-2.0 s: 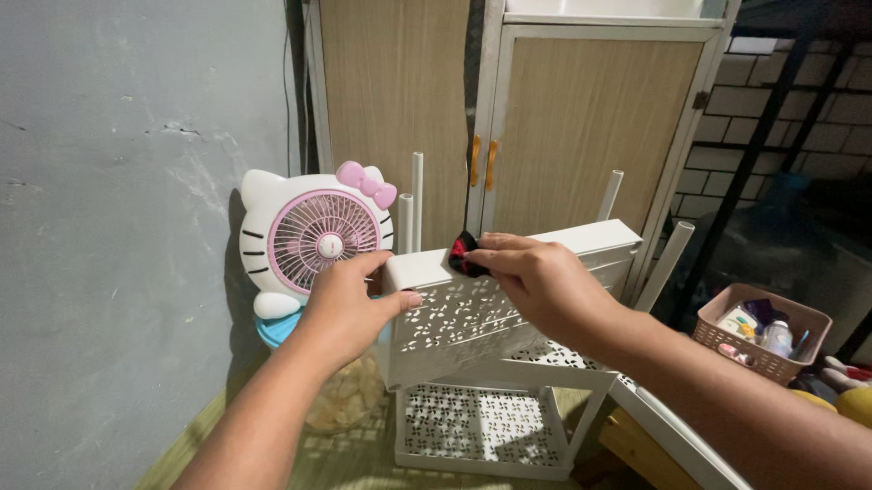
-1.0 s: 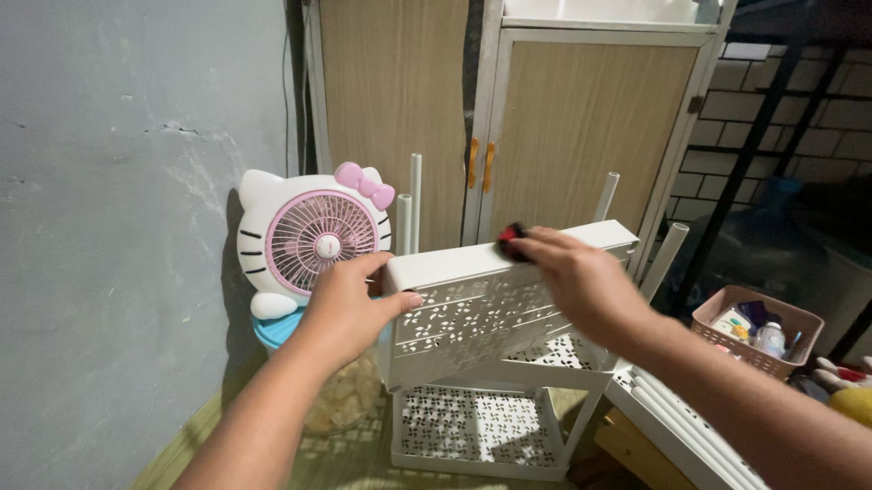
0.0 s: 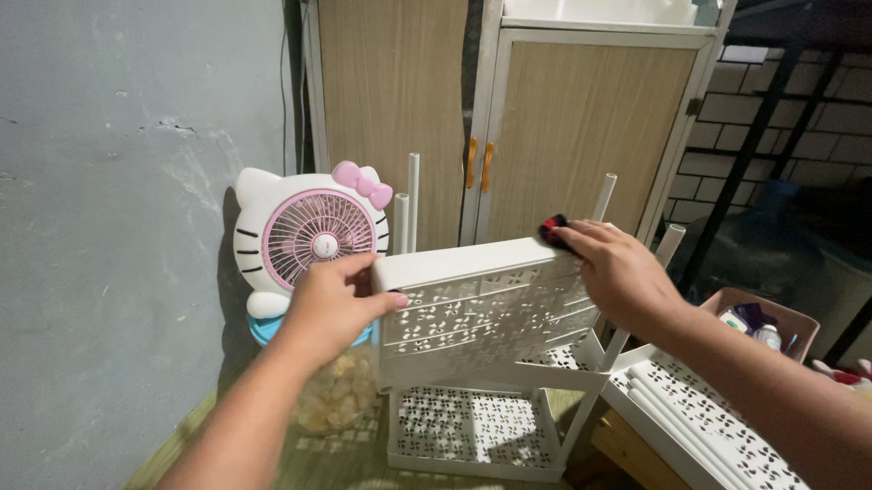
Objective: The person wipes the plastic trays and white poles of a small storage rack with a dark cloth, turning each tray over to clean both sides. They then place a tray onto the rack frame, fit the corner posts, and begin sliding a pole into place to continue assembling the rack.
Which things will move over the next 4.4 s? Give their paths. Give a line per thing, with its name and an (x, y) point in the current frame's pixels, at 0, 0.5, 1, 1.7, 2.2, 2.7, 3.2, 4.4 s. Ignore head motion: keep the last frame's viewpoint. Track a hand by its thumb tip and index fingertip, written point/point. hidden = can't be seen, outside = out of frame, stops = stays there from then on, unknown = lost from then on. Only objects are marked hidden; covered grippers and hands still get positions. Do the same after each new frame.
white perforated plastic tray: (488, 308) (454, 289) (538, 260) (557, 286) (540, 299) (530, 296) (535, 292) (527, 299)
dark red and black cloth: (556, 233) (616, 230) (738, 171) (567, 215) (539, 229) (483, 249) (596, 225) (517, 224)
left hand: (403, 305)/(383, 262) (309, 288)/(310, 250) (361, 308)/(372, 281) (528, 266)/(508, 202) (499, 277)/(478, 225) (515, 262)/(495, 227) (509, 281)/(479, 231) (513, 283)/(488, 238)
right hand: (584, 252)/(559, 226) (617, 228)/(595, 217) (697, 197)/(688, 157) (571, 256)/(533, 192) (532, 254)/(515, 214) (512, 255)/(486, 232) (599, 228)/(588, 210) (521, 243)/(510, 217)

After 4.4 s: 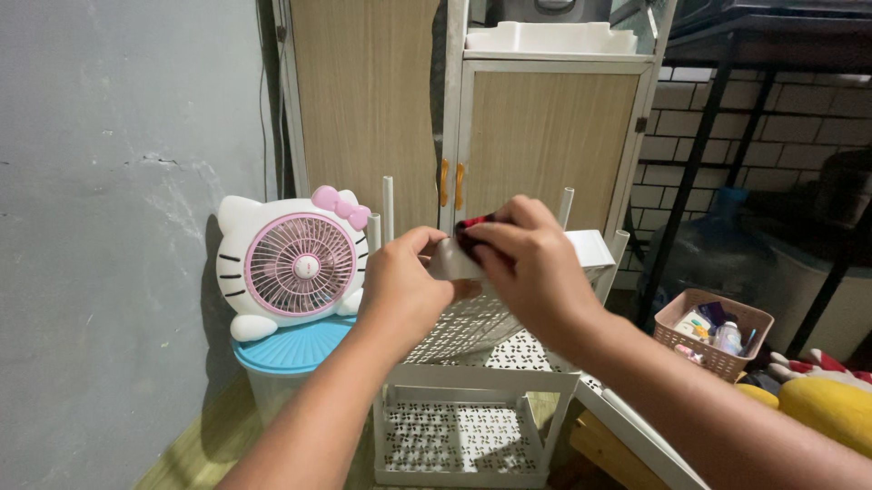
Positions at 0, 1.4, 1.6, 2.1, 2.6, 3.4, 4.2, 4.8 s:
dark red and black cloth: (476, 234) (486, 230) (439, 259) (530, 233) (553, 235) (576, 235) (586, 239) (588, 240)
left hand: (477, 289)/(453, 249) (474, 291)/(451, 248) (474, 285)/(450, 252) (466, 292)/(443, 252) (458, 290)/(442, 240) stops
right hand: (480, 251)/(469, 228) (496, 244)/(491, 233) (464, 279)/(454, 270) (528, 244)/(526, 226) (566, 245)/(561, 226) (584, 241)/(579, 226) (597, 237)/(590, 222) (596, 235)/(591, 218)

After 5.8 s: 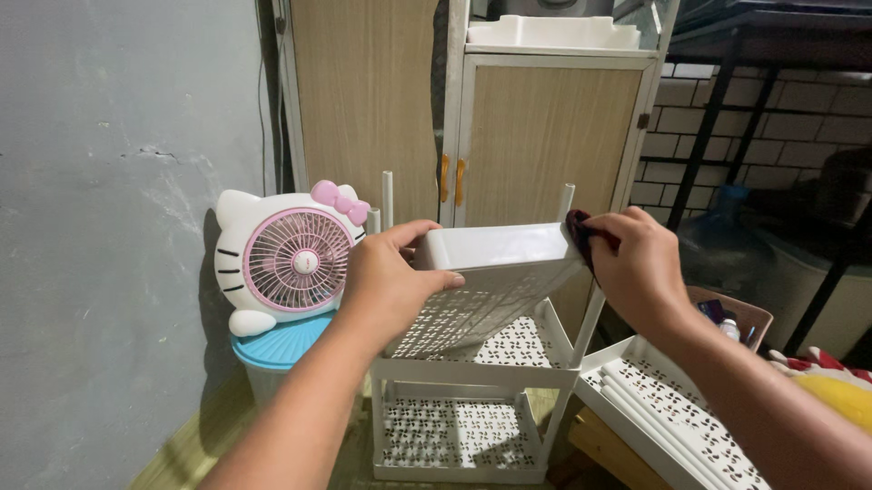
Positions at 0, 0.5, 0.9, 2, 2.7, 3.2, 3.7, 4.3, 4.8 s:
dark red and black cloth: (582, 237) (535, 242) (503, 221) (460, 227) (450, 224) (505, 216) (520, 223) (462, 221) (499, 219)
left hand: (458, 284)/(441, 232) (459, 282)/(438, 231) (470, 278)/(448, 229) (475, 275)/(458, 224) (471, 266)/(459, 227) (469, 274)/(447, 226) (461, 275)/(442, 226) (471, 276)/(450, 227) (478, 280)/(459, 231)
right hand: (595, 235)/(586, 219) (549, 243)/(539, 231) (504, 271)/(502, 226) (501, 259)/(463, 218) (499, 279)/(448, 233) (546, 256)/(506, 215) (544, 252)/(517, 218) (509, 271)/(469, 227) (529, 257)/(499, 221)

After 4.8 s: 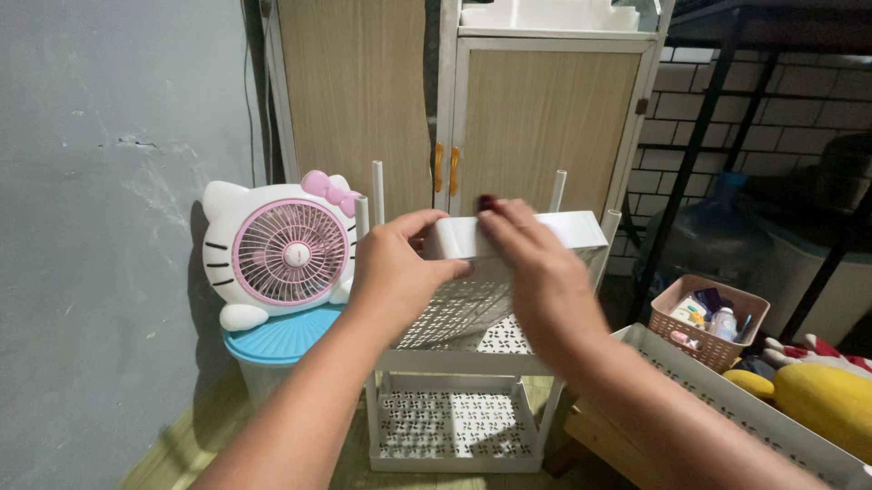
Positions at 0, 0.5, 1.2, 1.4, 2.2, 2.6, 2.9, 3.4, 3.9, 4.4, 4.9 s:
dark red and black cloth: (489, 207) (554, 216) (542, 218) (541, 218) (521, 214) (512, 218) (525, 214) (524, 216) (428, 219) (535, 207) (506, 205)
left hand: (468, 270)/(449, 220) (453, 265)/(432, 215) (462, 271)/(439, 221) (464, 273)/(443, 223) (475, 279)/(452, 228) (466, 272)/(446, 224) (467, 273)/(448, 225) (449, 268)/(428, 217) (455, 263)/(443, 229) (458, 265)/(438, 219) (457, 265)/(437, 216)
right hand: (520, 245)/(488, 209) (578, 233)/(556, 198) (562, 248)/(542, 204) (566, 249)/(543, 208) (560, 263)/(527, 216) (544, 252)/(516, 213) (561, 255)/(530, 208) (541, 246)/(526, 204) (480, 281)/(437, 233) (561, 249)/(539, 205) (540, 248)/(509, 203)

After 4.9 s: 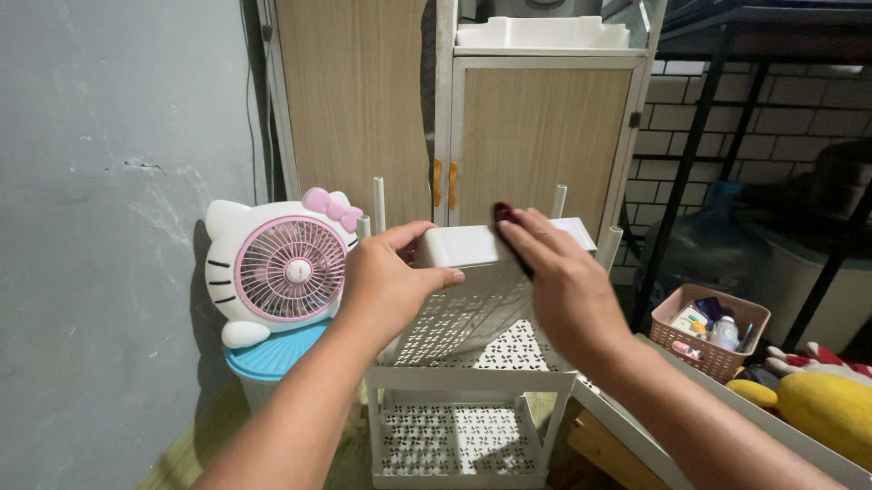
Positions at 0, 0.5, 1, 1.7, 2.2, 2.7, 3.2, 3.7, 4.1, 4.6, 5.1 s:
white perforated plastic tray: (482, 293) (477, 292) (479, 293) (476, 277) (446, 276) (448, 316) (449, 317) (445, 317) (444, 317) (447, 322) (453, 319)
dark red and black cloth: (504, 220) (440, 227) (457, 226) (572, 253) (531, 226) (451, 270) (385, 263) (422, 256) (422, 258) (402, 263) (403, 257)
left hand: (458, 280)/(437, 232) (458, 275)/(442, 236) (464, 274)/(444, 231) (415, 264)/(398, 219) (361, 307)/(357, 262) (411, 304)/(378, 240) (402, 299)/(385, 263) (406, 303)/(377, 263) (403, 304)/(374, 269) (419, 306)/(389, 271) (409, 300)/(382, 269)
right hand: (539, 262)/(508, 218) (497, 284)/(453, 237) (509, 276)/(470, 236) (580, 239)/(554, 198) (507, 259)/(497, 190) (460, 299)/(433, 242) (414, 301)/(382, 247) (458, 300)/(424, 251) (456, 298)/(422, 251) (444, 305)/(407, 259) (450, 298)/(405, 255)

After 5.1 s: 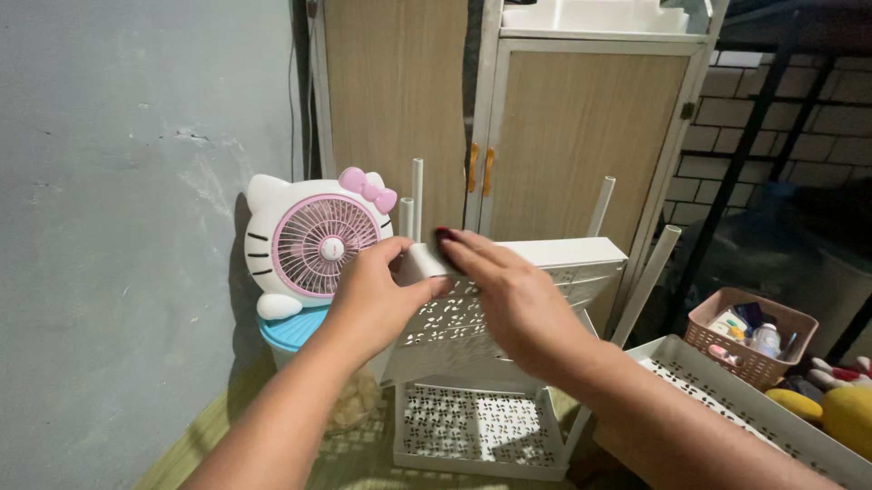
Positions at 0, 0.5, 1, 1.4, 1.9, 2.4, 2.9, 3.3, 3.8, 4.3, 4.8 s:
dark red and black cloth: (446, 241) (420, 247) (417, 252) (399, 260) (434, 250) (465, 252) (452, 253) (409, 264) (421, 262) (419, 264) (413, 261)
left hand: (447, 285)/(421, 252) (441, 287)/(420, 260) (439, 293)/(421, 263) (430, 293)/(415, 267) (432, 297)/(411, 269) (439, 304)/(411, 270) (435, 307)/(413, 281) (440, 302)/(420, 277) stops
right hand: (490, 285)/(448, 238) (466, 283)/(426, 236) (473, 287)/(426, 246) (456, 304)/(411, 260) (474, 292)/(438, 244) (503, 288)/(468, 242) (494, 288)/(454, 248) (453, 295)/(413, 260) (472, 294)/(429, 259) (467, 301)/(424, 263) (458, 303)/(424, 263)

